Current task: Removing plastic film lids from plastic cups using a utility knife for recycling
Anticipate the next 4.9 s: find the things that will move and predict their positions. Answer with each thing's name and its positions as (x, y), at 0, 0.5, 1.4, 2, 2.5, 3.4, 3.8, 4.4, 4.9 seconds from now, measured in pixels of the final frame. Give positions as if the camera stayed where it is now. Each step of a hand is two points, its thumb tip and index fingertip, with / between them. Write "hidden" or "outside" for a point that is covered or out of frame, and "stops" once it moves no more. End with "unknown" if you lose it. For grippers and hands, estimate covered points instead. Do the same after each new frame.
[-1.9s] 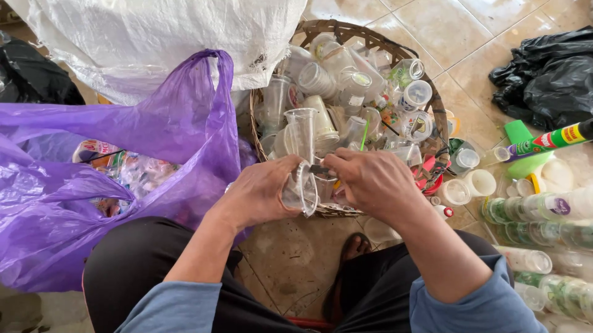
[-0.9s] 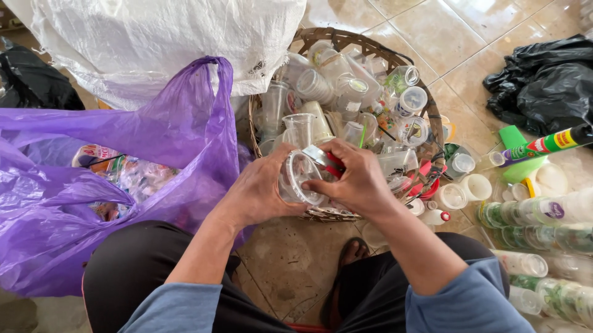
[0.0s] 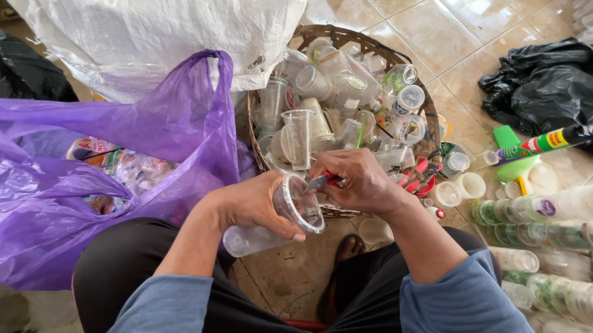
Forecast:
clear plastic cup: (284, 211) (301, 214) (301, 191) (297, 189) (277, 180) (279, 192) (280, 195) (285, 194) (285, 204)
red utility knife: (326, 179) (361, 142) (287, 128) (167, 133) (323, 169) (330, 184) (354, 165) (338, 184) (333, 188)
left hand: (298, 240)/(309, 207) (305, 256)/(322, 206) (303, 226)/(302, 175) (318, 221)/(300, 177) (294, 208)/(280, 162) (298, 221)/(298, 179) (298, 226)/(300, 183) (305, 221)/(296, 182) (301, 236)/(300, 198)
right hand: (309, 184)/(320, 184) (333, 148)/(343, 140) (265, 148)/(269, 121) (152, 160)/(151, 115) (334, 175)/(324, 175) (338, 186)/(335, 193) (343, 174)/(338, 170) (317, 187)/(320, 187) (322, 199)/(318, 183)

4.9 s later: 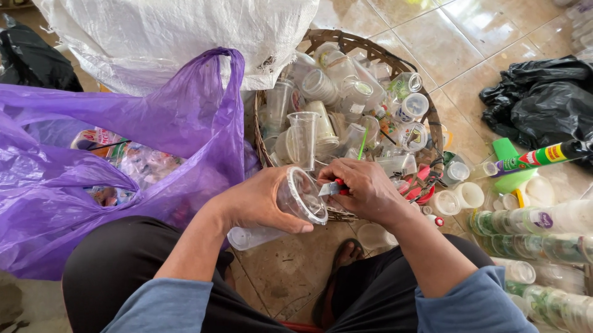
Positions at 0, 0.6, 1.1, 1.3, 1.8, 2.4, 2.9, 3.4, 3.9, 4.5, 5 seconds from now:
clear plastic cup: (290, 201) (293, 199) (293, 201) (284, 186) (283, 180) (284, 171) (286, 170) (284, 169) (288, 170) (293, 173) (284, 179)
red utility knife: (338, 187) (270, 103) (164, 120) (220, 85) (328, 165) (325, 179) (329, 168) (330, 190) (352, 159) (332, 156) (328, 170)
left hand: (306, 234)/(305, 196) (299, 237)/(299, 173) (287, 230)/(283, 189) (284, 211)/(286, 163) (289, 206)/(292, 165) (299, 195)/(293, 153) (299, 191)/(289, 161) (298, 185)/(291, 144) (299, 189)/(294, 152) (309, 194)/(290, 152) (306, 198)/(290, 171)
right hand: (327, 197)/(324, 180) (250, 121)/(260, 115) (162, 146)/(154, 101) (218, 95)/(219, 88) (336, 167)/(331, 165) (333, 174)/(329, 177) (340, 166)/(336, 170) (331, 193)/(325, 188) (343, 161)/(346, 153) (318, 167)/(319, 145) (316, 174)/(313, 147)

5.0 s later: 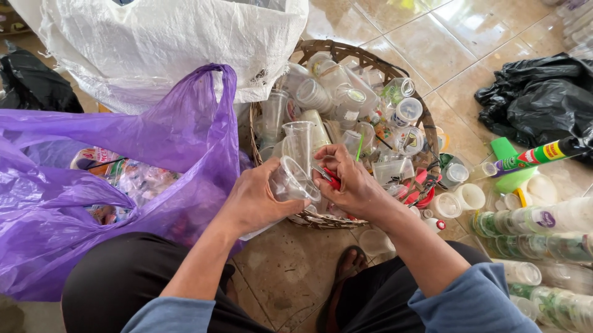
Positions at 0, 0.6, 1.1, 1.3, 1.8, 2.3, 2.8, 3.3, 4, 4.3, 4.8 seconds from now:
red utility knife: (330, 177) (349, 162) (348, 169) (347, 179) (352, 157) (352, 182) (347, 170) (347, 186) (350, 173) (347, 172) (332, 171)
left hand: (308, 206)/(292, 179) (307, 202)/(290, 168) (307, 204)/(295, 163) (305, 203)/(296, 164) (305, 212)/(303, 170) (306, 210)/(298, 166) (302, 221)/(301, 172) (303, 217)/(299, 164) (298, 206)/(286, 157) (304, 205)/(287, 159) (305, 205)/(287, 161)
right hand: (318, 181)/(315, 154) (341, 164)/(339, 157) (338, 176)/(335, 168) (340, 182)/(333, 177) (345, 157)/(342, 153) (339, 184)/(339, 174) (339, 168)/(338, 164) (341, 183)/(339, 182) (339, 172)/(340, 167) (339, 171)/(340, 168) (337, 174)/(335, 172)

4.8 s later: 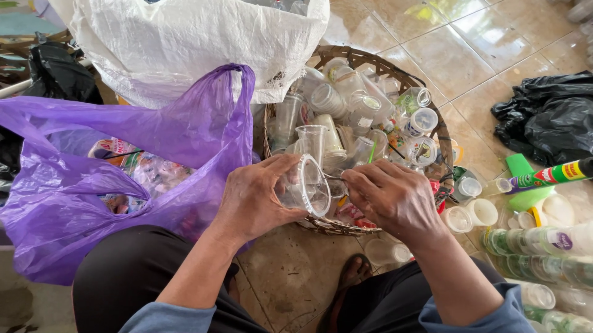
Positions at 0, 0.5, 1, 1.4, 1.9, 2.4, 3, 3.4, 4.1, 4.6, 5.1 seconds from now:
clear plastic cup: (298, 188) (303, 192) (304, 193) (305, 192) (305, 191) (315, 189) (304, 185) (292, 180) (309, 211) (305, 210) (300, 217)
red utility knife: (345, 179) (344, 196) (344, 184) (359, 186) (349, 182) (372, 159) (370, 185) (349, 184) (354, 184) (362, 198) (359, 205)
left hand: (316, 210)/(301, 165) (316, 211)/(308, 175) (318, 212)/(306, 179) (319, 211)/(305, 178) (315, 214)/(306, 175) (326, 224)/(320, 174) (319, 208)/(309, 159) (323, 216)/(302, 154) (309, 204)/(321, 176) (317, 226)/(319, 185) (321, 231)/(322, 195)
right hand: (350, 182)/(348, 180) (348, 194)/(350, 197) (351, 184)/(350, 183) (332, 197)/(341, 171) (328, 191)/(331, 164) (351, 162)/(356, 136) (351, 172)/(348, 158) (349, 182)/(339, 174) (339, 182)/(345, 172) (346, 194)/(348, 181) (342, 200)/(345, 198)

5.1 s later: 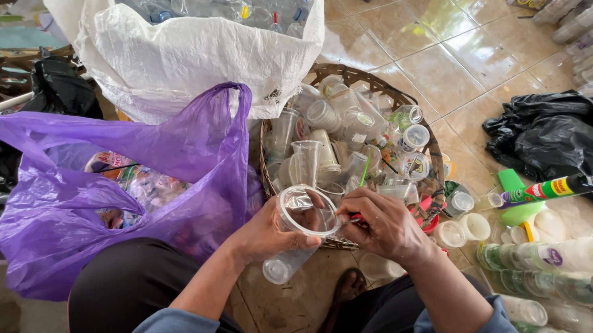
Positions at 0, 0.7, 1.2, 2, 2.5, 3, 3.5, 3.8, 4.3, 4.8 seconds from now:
clear plastic cup: (298, 229) (309, 198) (286, 201) (299, 194) (316, 199) (307, 196) (296, 183) (298, 184) (309, 189) (324, 215)
red utility knife: (356, 217) (350, 205) (351, 207) (366, 183) (163, 184) (270, 133) (369, 188) (355, 206) (357, 214) (391, 185)
left hand: (319, 243)/(320, 208) (318, 217)/(319, 171) (314, 201)/(317, 166) (312, 224)/(299, 174) (313, 176)/(312, 183) (311, 205)/(300, 172) (321, 196)/(304, 153) (323, 185)/(305, 158) (335, 198)/(316, 166) (336, 237)/(332, 189)
right hand: (340, 212)/(342, 211) (327, 206)/(320, 199) (319, 202)/(327, 205) (337, 172)/(342, 154) (171, 196)/(155, 174) (266, 153)/(252, 135) (354, 200)/(361, 173) (347, 212)/(343, 198) (355, 221)/(348, 208) (380, 187)/(389, 177)

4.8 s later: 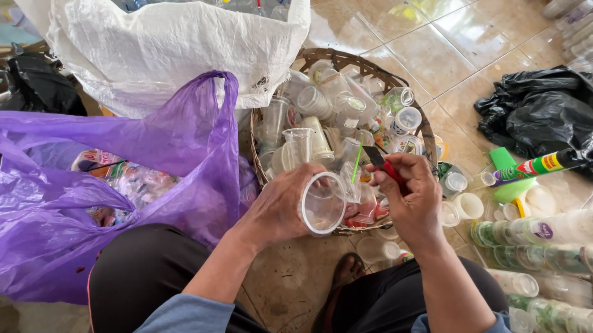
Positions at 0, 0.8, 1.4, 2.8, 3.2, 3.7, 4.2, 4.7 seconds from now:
clear plastic cup: (320, 202) (277, 178) (282, 181) (323, 208) (300, 188) (305, 195) (306, 229) (290, 192)
red utility knife: (387, 169) (346, 181) (345, 182) (376, 190) (347, 189) (351, 197) (338, 214) (354, 197)
left hand: (333, 223)/(327, 175) (308, 183)/(326, 186) (313, 190)/(328, 192) (329, 222)/(322, 176) (320, 189)/(289, 164) (319, 196)/(303, 156) (312, 239)/(316, 190) (301, 198)/(297, 170)
right hand: (376, 172)/(385, 161) (351, 193)/(347, 187) (360, 187)/(351, 182) (349, 190)/(354, 189) (355, 195)/(343, 179) (330, 200)/(333, 176) (332, 224)/(330, 206) (348, 207)/(349, 185)

